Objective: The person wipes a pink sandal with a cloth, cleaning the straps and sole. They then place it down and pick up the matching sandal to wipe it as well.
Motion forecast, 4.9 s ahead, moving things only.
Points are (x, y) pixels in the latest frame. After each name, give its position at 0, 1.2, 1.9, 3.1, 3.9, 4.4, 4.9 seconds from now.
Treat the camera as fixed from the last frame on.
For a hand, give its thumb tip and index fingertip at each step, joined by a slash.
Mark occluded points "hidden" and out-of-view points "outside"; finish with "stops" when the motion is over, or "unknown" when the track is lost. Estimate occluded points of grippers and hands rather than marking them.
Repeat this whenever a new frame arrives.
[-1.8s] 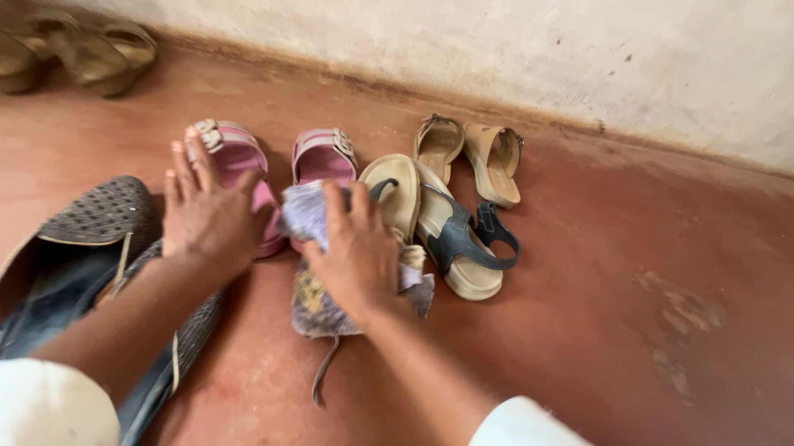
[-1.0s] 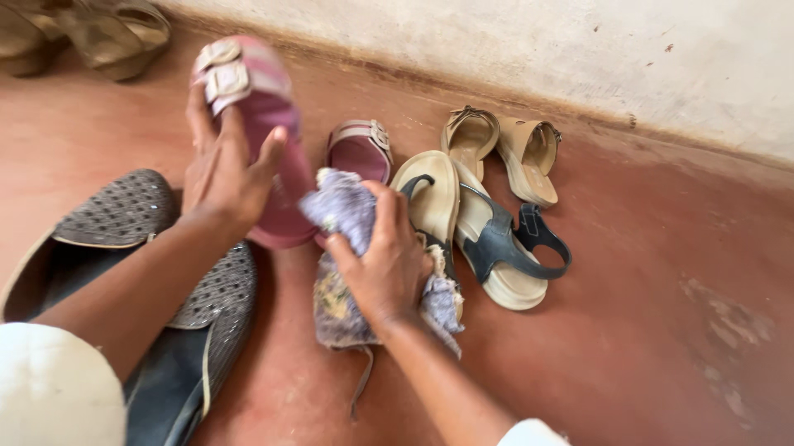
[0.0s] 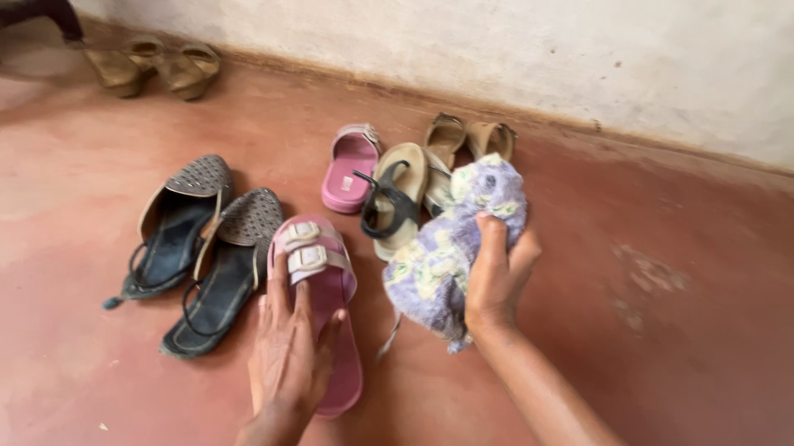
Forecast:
pink sandal with two buckled straps: (320, 310) (321, 329) (334, 336) (341, 330) (275, 357) stops
purple and yellow cloth: (453, 248) (349, 399) (391, 417) (523, 422) (340, 434) (331, 293) (313, 331)
left hand: (337, 309)/(294, 260) (298, 395)/(285, 340) (330, 413)/(286, 341) (413, 334)/(354, 309) (277, 331)/(282, 317) (281, 332)/(283, 337) (278, 326)/(285, 334)
right hand: (488, 215)/(482, 212) (334, 382)/(323, 340) (375, 426)/(361, 370) (539, 397)/(523, 386) (312, 430)/(329, 361) (290, 255)/(297, 225) (310, 354)/(302, 300)

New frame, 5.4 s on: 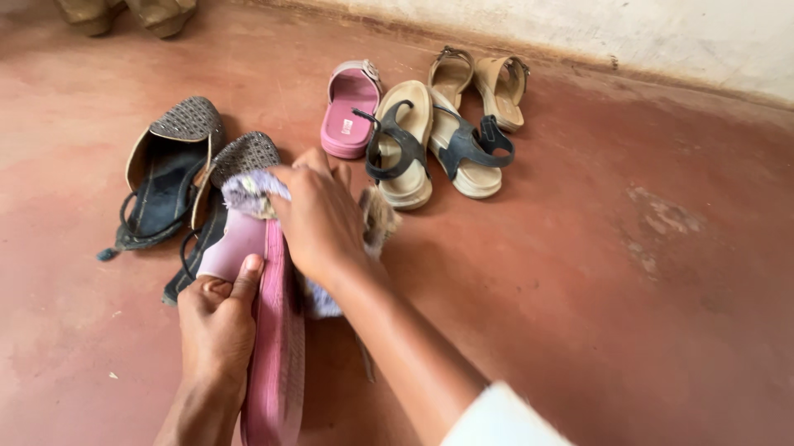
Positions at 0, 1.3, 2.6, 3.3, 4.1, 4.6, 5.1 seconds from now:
pink sandal with two buckled straps: (267, 304) (298, 286) (329, 362) (234, 365) (213, 379) (187, 348) (217, 361)
purple and yellow cloth: (316, 235) (362, 404) (358, 266) (366, 238) (328, 317) (384, 362) (392, 337)
left hand: (253, 257)/(246, 296) (269, 254)/(282, 277) (309, 281)/(337, 298) (320, 345)/(307, 356) (290, 350)/(291, 306) (271, 339)/(277, 328) (274, 335)/(106, 267)
right hand: (271, 201)/(264, 169) (348, 403)/(329, 359) (347, 212)/(358, 181) (365, 181)/(371, 163) (315, 287)/(310, 242) (371, 318)/(363, 282) (387, 335)/(390, 293)

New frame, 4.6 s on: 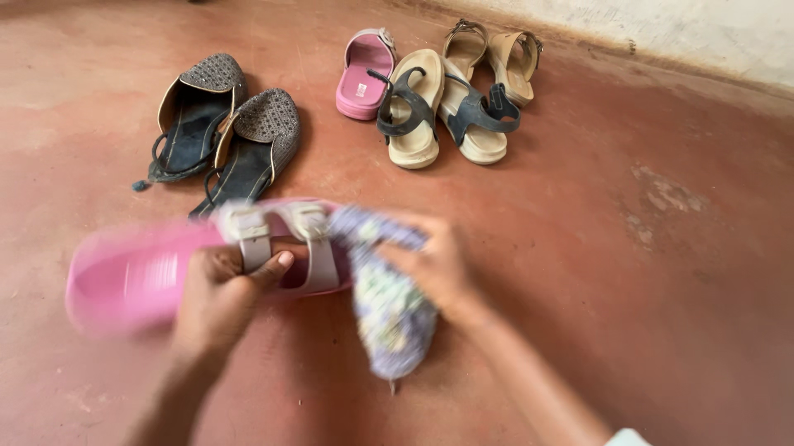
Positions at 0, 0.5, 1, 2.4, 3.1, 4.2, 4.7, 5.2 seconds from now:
pink sandal with two buckled straps: (217, 260) (243, 270) (233, 275) (232, 269) (248, 284) (357, 242) (353, 247) (349, 237)
purple and yellow cloth: (388, 285) (397, 252) (372, 279) (417, 308) (467, 225) (458, 252) (461, 227) (437, 235)
left hand: (289, 260)/(294, 253) (293, 252)/(151, 180) (258, 269)/(214, 213) (276, 273)/(212, 207) (266, 264)/(207, 231) (309, 199)/(299, 169) (304, 189)/(334, 165) (311, 188)/(336, 173)
right hand: (378, 244)/(373, 215) (393, 253)/(397, 213) (351, 342)/(323, 296) (397, 316)/(360, 306) (496, 156)/(479, 135) (491, 206)/(487, 166) (464, 227)/(461, 178) (398, 270)/(371, 239)

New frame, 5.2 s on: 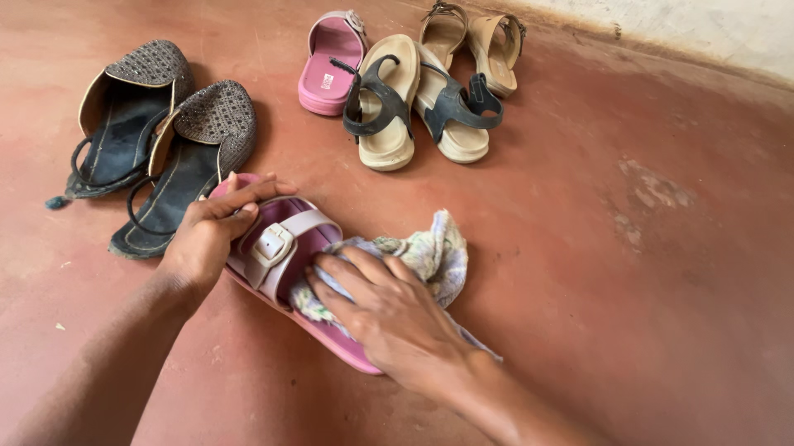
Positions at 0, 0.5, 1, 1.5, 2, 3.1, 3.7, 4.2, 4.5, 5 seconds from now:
pink sandal with two buckled straps: (300, 266) (292, 261) (304, 254) (296, 258) (311, 266) (304, 271) (308, 256) (306, 265) (291, 275) (265, 210)
purple and yellow cloth: (397, 270) (404, 258) (392, 251) (377, 238) (407, 328) (438, 349) (398, 287) (457, 355) (452, 355) (437, 280)
left hand: (252, 212)/(284, 191) (252, 218)/(281, 196) (250, 199)/(224, 168) (268, 211)/(253, 179) (268, 210)/(241, 175) (260, 211)/(230, 175) (265, 211)/(234, 170) (259, 211)/(222, 181) (230, 296)/(195, 247) (196, 212)/(150, 242)
right hand: (351, 313)/(319, 277) (303, 295)/(301, 272) (341, 323)/(303, 286) (293, 295)/(293, 283) (359, 349)/(313, 312) (374, 356)/(336, 312) (320, 285)/(305, 251) (396, 345)/(365, 318) (407, 318)/(383, 283) (434, 220)/(438, 165)

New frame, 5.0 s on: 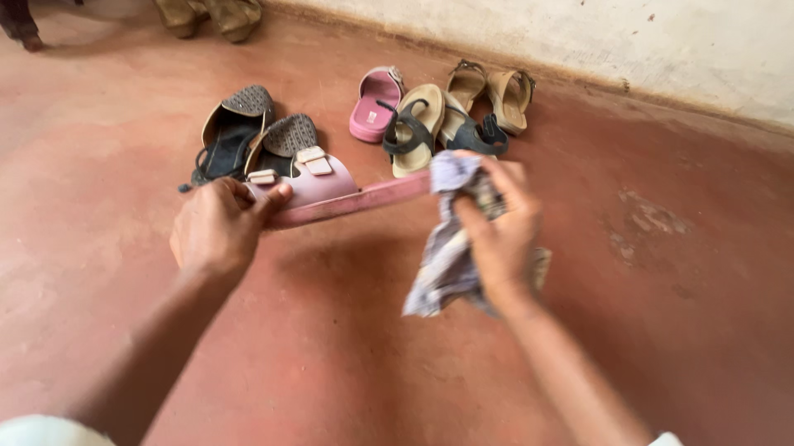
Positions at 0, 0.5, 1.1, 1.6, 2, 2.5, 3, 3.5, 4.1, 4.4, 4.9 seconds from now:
pink sandal with two buckled straps: (333, 195) (313, 211) (321, 231) (311, 227) (312, 226) (307, 229) (309, 225) (307, 212) (326, 235) (306, 248) (300, 263)
purple and yellow cloth: (457, 242) (338, 302) (389, 243) (366, 253) (383, 237) (373, 238) (379, 249) (341, 285) (410, 221) (425, 252) (423, 273)
left hand: (289, 189)/(253, 211) (282, 226)/(258, 250) (297, 241)/(269, 259) (286, 232)/(261, 254) (287, 235)/(259, 255) (283, 234)/(263, 254) (288, 238)/(263, 260) (278, 237)/(265, 255) (302, 259)/(290, 260) (270, 284)/(261, 279) (266, 220)/(231, 257)
right hand: (456, 198)/(460, 158) (300, 272)/(294, 225) (377, 200)/(388, 178) (352, 210)/(362, 177) (376, 185)/(386, 160) (362, 188)/(374, 168) (364, 203)/(371, 177) (320, 246)/(326, 211) (399, 181)/(405, 177) (400, 216)/(405, 196) (394, 242)/(399, 220)

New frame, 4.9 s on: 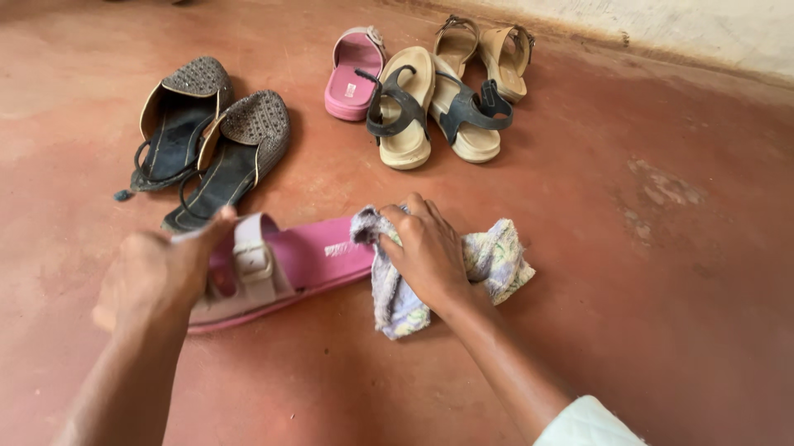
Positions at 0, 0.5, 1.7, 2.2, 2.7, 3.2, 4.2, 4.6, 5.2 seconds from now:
pink sandal with two buckled straps: (273, 273) (246, 233) (255, 239) (251, 222) (254, 231) (257, 232) (258, 243) (226, 198) (188, 244)
purple and yellow cloth: (416, 273) (384, 259) (434, 274) (302, 203) (340, 241) (380, 255) (407, 259) (420, 247) (356, 324)
left hand: (225, 227)/(189, 274) (223, 220)/(198, 179) (208, 225)/(208, 242) (221, 213)/(232, 208) (216, 245)/(239, 197) (203, 252)/(231, 193) (212, 240)/(222, 223) (135, 226)/(153, 199) (237, 320)/(157, 283)
right hand: (381, 240)/(384, 213) (331, 221)/(323, 187) (401, 239)/(388, 202) (254, 159)/(226, 95) (276, 187)/(257, 149) (322, 226)/(326, 188) (356, 236)/(349, 203) (394, 191)/(403, 175) (319, 271)/(329, 252)

